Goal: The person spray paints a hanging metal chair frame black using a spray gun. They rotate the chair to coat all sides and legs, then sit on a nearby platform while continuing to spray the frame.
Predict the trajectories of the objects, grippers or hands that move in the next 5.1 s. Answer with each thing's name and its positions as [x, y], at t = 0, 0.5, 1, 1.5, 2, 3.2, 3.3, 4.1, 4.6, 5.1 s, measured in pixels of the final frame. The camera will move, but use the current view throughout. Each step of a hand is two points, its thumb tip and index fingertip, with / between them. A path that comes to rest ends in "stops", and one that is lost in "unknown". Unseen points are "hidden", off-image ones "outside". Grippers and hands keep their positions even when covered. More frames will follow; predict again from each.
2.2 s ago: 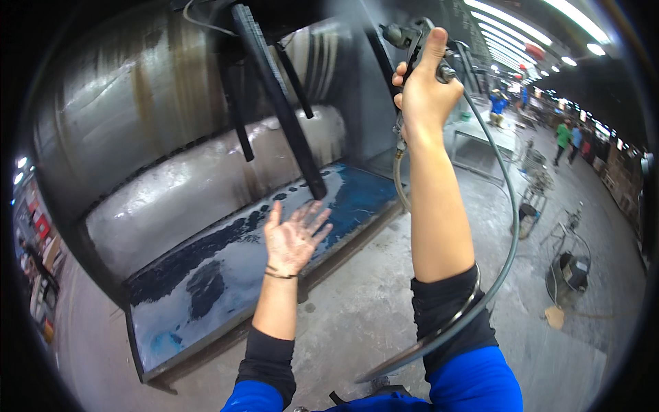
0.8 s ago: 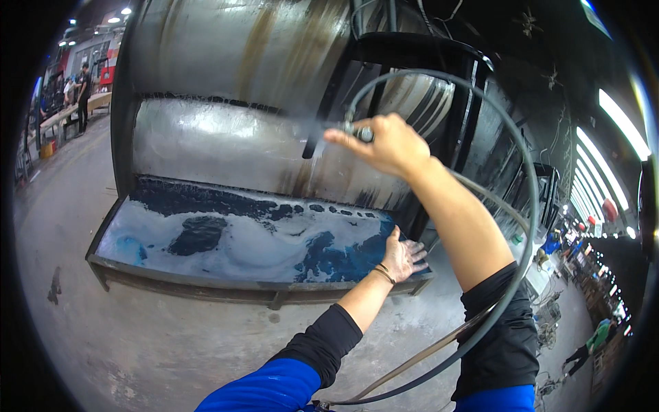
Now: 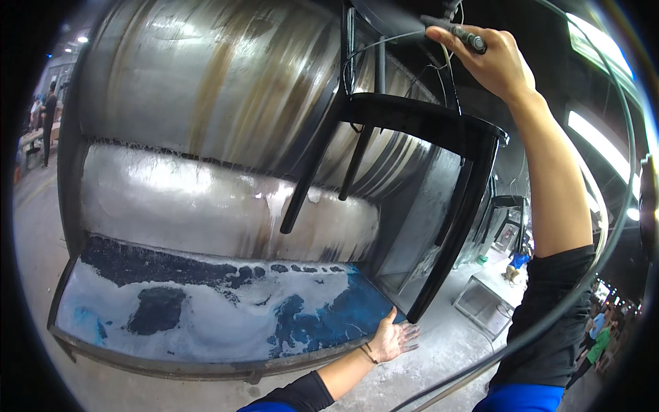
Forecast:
metal spray gun with hose: [455, 33] outside outside [429, 43] [500, 269] [500, 249] [504, 247] [489, 333] [554, 338] [614, 258]
glossy black chair frame: [417, 122] [411, 116] [420, 126] [436, 135] [443, 133] [439, 148] [443, 153] [477, 162] [482, 154] [467, 158]
left hand: [394, 305]/[415, 326] [372, 297]/[392, 323] [385, 297]/[403, 322] [423, 293]/[437, 314] [438, 292]/[453, 307] [279, 245]/[307, 256] [284, 247]/[311, 259] [335, 273]/[351, 293] [337, 274]/[357, 292] [353, 278]/[365, 297]
right hand: [431, 40]/[450, 39] outside outside/[448, 4] [413, 17]/[474, 48] [502, 285]/[498, 271] [487, 254]/[496, 249] [494, 247]/[503, 241] [479, 346]/[487, 327] [554, 364]/[554, 330] [609, 272]/[616, 250]

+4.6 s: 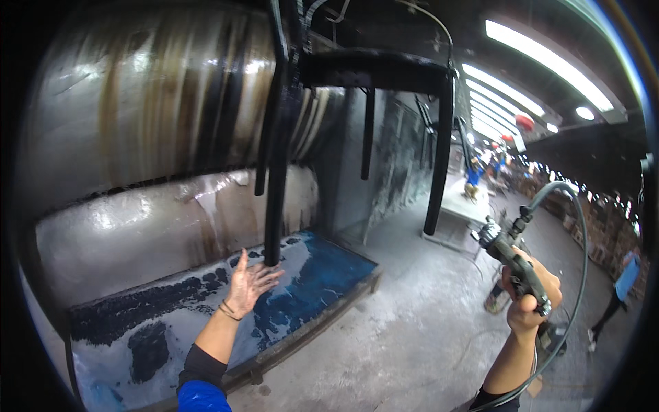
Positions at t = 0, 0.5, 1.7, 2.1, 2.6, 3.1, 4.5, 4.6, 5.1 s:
metal spray gun with hose: [513, 263] [570, 126] outside [478, 75] [519, 286] [453, 402] hidden hidden hidden
glossy black chair frame: [360, 72] [345, 83] [337, 79] [350, 83] [358, 89] [335, 83] hidden hidden hidden
left hand: [240, 249]/[275, 260] [258, 248]/[288, 263] [349, 233]/[360, 251] [364, 232]/[369, 250] [359, 234]/[372, 248] outside unknown
right hand: [522, 305]/[512, 249] [569, 147]/[568, 116] outside [465, 67]/[476, 100] [533, 300]/[538, 290] [462, 391]/[449, 393] outside outside outside

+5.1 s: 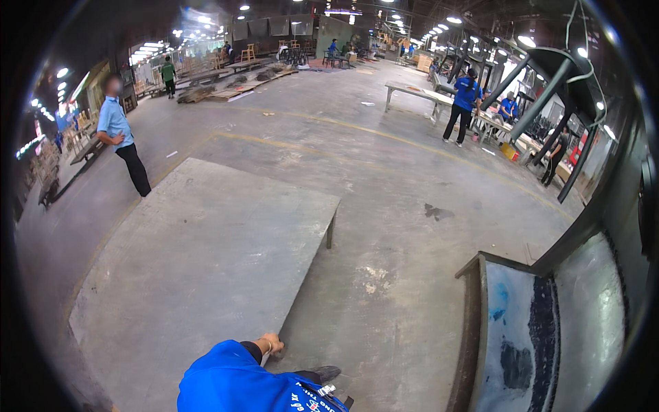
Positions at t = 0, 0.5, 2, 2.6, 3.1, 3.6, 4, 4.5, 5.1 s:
left hand: [284, 345]/[277, 348] [271, 363]/[267, 342] [274, 296]/[270, 289] [312, 288]/[317, 267] [314, 303]/[322, 281] [303, 291]/[306, 274] [307, 294]/[308, 281] stops

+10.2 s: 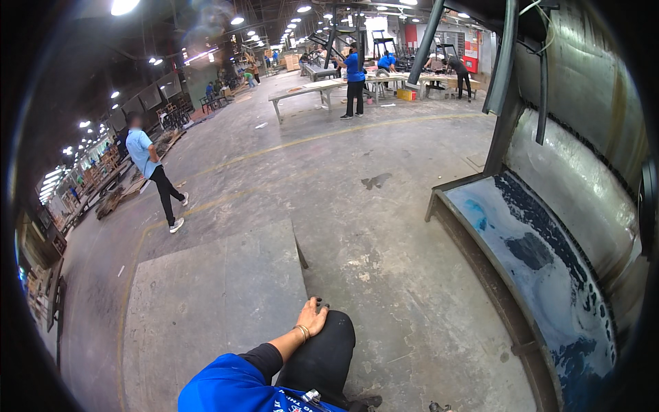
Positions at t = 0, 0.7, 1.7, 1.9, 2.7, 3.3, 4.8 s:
metal spray gun with hose: [438, 407] [438, 408] [438, 409] [438, 409] outside outside [630, 268]
matte dark grey chair frame: [501, 19] [501, 19] [501, 19] [501, 19] [501, 19] [501, 19] [568, 57]
right hand: [450, 409]/outside [448, 409]/outside [449, 408]/outside [449, 407]/outside [448, 409]/outside outside [628, 273]/[624, 279]

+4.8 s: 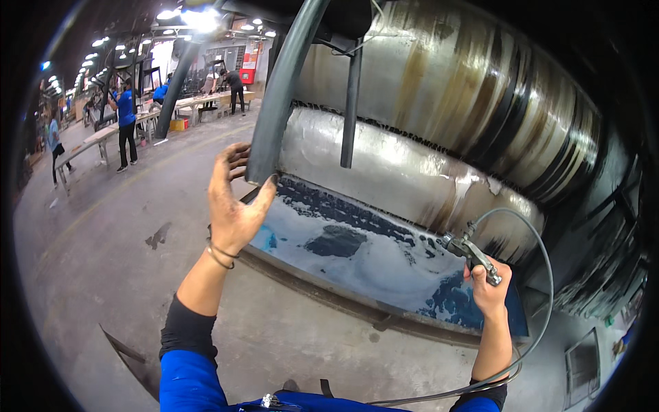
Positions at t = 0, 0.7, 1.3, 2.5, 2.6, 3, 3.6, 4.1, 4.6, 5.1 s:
metal spray gun with hose: [472, 255] [446, 126] [386, 49] [442, 136] [443, 159] [450, 161] [500, 21] [465, 77] [366, 137] [470, 115]
matte dark grey chair frame: [309, 26] [316, 19] [317, 11] [320, 18] [328, 26] [350, 29] [351, 11] [355, 20] [358, 20] [365, 17]
left hand: [272, 176]/[246, 142] [263, 159]/[242, 132] [317, 177]/[291, 132] [186, 129]/[169, 118] [195, 131]/[178, 120] [228, 140]/[211, 125] [218, 141]/[204, 120] [213, 150]/[202, 124] [247, 172]/[227, 132] [259, 185]/[240, 150]
right hand: [472, 269]/[467, 265] [438, 131]/[437, 131] [390, 37]/[379, 67] [438, 147]/[441, 140] [437, 184]/[444, 156] [445, 174]/[451, 156] [484, 13]/[503, 32] [454, 83]/[458, 74] [351, 143]/[372, 137] [471, 100]/[452, 131]

